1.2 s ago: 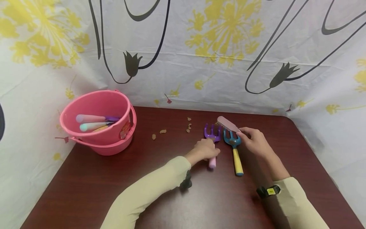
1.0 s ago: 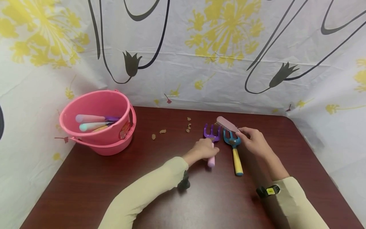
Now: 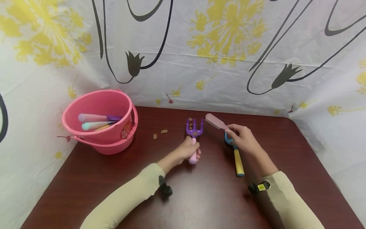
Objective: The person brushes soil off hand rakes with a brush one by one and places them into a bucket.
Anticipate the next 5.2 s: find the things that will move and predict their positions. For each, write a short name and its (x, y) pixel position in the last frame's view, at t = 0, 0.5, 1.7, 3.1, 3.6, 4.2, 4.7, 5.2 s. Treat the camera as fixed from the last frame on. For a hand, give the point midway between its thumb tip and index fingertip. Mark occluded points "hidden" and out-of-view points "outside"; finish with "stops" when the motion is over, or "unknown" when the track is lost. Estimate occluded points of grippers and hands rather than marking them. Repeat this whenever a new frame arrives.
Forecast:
small pink brush: (219, 123) (204, 121) (193, 126) (193, 128) (193, 126) (194, 129) (194, 126) (198, 122)
purple hand rake with pink handle: (194, 139) (181, 139) stops
left hand: (200, 143) (190, 144) stops
right hand: (228, 129) (214, 127) (204, 128) (204, 128) (205, 127) (205, 127) (206, 127) (210, 124)

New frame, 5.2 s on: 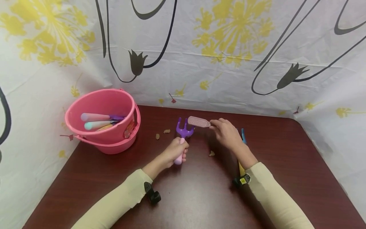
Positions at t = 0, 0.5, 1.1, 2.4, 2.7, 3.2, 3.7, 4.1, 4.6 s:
small pink brush: (202, 123) (207, 122) (210, 122) (194, 125) (189, 128) (184, 130) (187, 128) stops
purple hand rake with pink handle: (183, 139) (179, 137) (172, 129) (168, 136) (167, 137) (168, 137) stops
left hand: (191, 145) (187, 144) (175, 134) (167, 141) (167, 141) (168, 140) (169, 139) stops
right hand: (214, 125) (219, 125) (221, 126) (205, 128) (200, 131) (195, 133) (198, 131) stops

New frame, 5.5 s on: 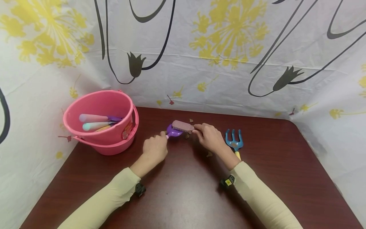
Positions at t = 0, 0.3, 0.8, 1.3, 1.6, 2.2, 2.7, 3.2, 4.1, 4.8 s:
small pink brush: (186, 127) (186, 126) (189, 123) (196, 122) (202, 123) (211, 125) (211, 125) (211, 127) stops
purple hand rake with pink handle: (168, 136) (168, 136) (169, 135) (167, 136) (166, 135) (164, 134) (162, 131) (161, 128) (153, 114) (126, 93)
left hand: (168, 139) (168, 139) (168, 140) (167, 140) (165, 140) (164, 140) (163, 138) (162, 133) (152, 121) (126, 102)
right hand: (196, 129) (197, 129) (199, 126) (206, 125) (212, 126) (220, 129) (221, 129) (221, 131) stops

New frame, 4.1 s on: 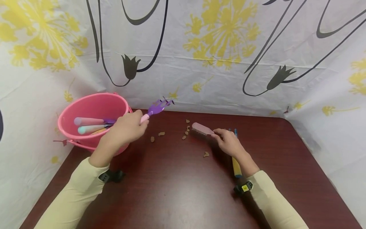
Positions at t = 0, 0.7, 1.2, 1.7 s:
purple hand rake with pink handle: (148, 115) (120, 95) (109, 94) (97, 94)
left hand: (147, 123) (121, 104) (109, 103) (96, 104)

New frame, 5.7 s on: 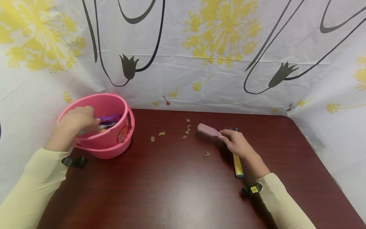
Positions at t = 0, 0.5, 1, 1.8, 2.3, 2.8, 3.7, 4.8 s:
small pink brush: (212, 131) (214, 130) (219, 128) (228, 129) (241, 130) (251, 130) (253, 129) (247, 128)
blue hand rake with yellow handle: (235, 155) (235, 155) (235, 155) (235, 155) (235, 155) (235, 155) (234, 149) (232, 147)
left hand: (99, 124) (105, 106) (139, 110) (183, 145) (212, 156) (234, 162) (244, 160) (235, 151)
right hand: (222, 135) (225, 134) (229, 133) (239, 134) (252, 136) (262, 137) (265, 136) (258, 135)

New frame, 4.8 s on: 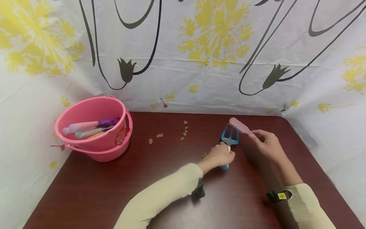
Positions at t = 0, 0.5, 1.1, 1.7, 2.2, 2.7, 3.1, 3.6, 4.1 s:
small pink brush: (243, 128) (234, 123) (220, 122) (205, 122) (186, 128) (184, 131) (184, 131) (184, 129) (186, 125)
blue hand rake with yellow handle: (228, 147) (213, 140) (193, 142) (178, 142) (174, 141) stops
left hand: (231, 151) (219, 146) (200, 146) (186, 147) (183, 147) stops
right hand: (254, 134) (244, 130) (231, 128) (217, 125) (198, 129) (195, 131) (195, 130) (196, 128) (197, 126)

